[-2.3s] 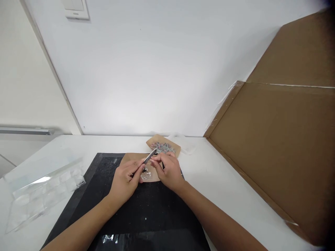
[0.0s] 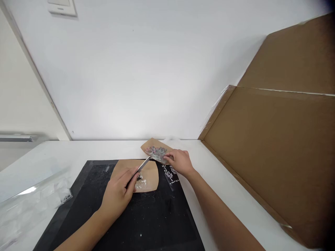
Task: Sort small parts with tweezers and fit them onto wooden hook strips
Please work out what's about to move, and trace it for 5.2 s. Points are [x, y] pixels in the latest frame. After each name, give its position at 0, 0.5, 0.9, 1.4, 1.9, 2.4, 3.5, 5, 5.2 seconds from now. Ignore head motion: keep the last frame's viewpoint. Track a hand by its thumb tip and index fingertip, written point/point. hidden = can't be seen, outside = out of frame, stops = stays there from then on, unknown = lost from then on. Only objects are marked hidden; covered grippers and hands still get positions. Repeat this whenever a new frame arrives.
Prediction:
right hand: [165, 156]/[164, 157] [165, 155]/[166, 156] [168, 148]/[169, 149] [169, 148]/[170, 142] [150, 166]/[152, 163] [149, 166]/[148, 166] [148, 167]/[150, 171] [146, 170]/[147, 174] [150, 166]/[151, 170]

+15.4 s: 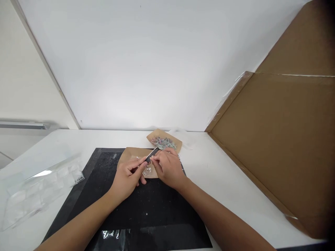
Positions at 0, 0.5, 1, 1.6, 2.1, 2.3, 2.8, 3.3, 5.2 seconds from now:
right hand: [154, 158]/[155, 162] [156, 155]/[158, 158] [154, 156]/[156, 160] [154, 155]/[156, 160] [154, 157]/[156, 162] [155, 155]/[157, 161] [174, 139]/[176, 141] [176, 138]/[172, 137] [183, 135]/[180, 136]

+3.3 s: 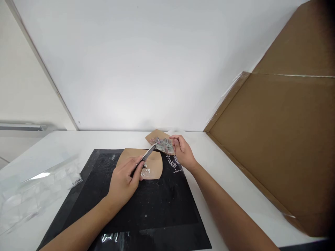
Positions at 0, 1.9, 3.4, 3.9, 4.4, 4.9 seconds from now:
right hand: [175, 139]/[170, 138] [182, 135]/[179, 136] [171, 151]/[172, 152] [173, 148]/[174, 149] [174, 145]/[170, 142] [173, 146]/[170, 142]

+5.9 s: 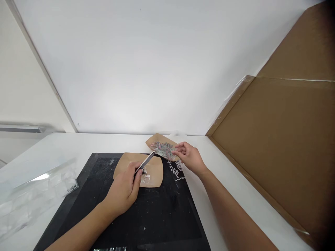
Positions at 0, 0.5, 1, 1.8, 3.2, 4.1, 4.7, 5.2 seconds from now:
right hand: [173, 150]/[176, 148] [173, 149]/[179, 145] [173, 150]/[178, 151] [173, 150]/[177, 148] [175, 147]/[176, 146] stops

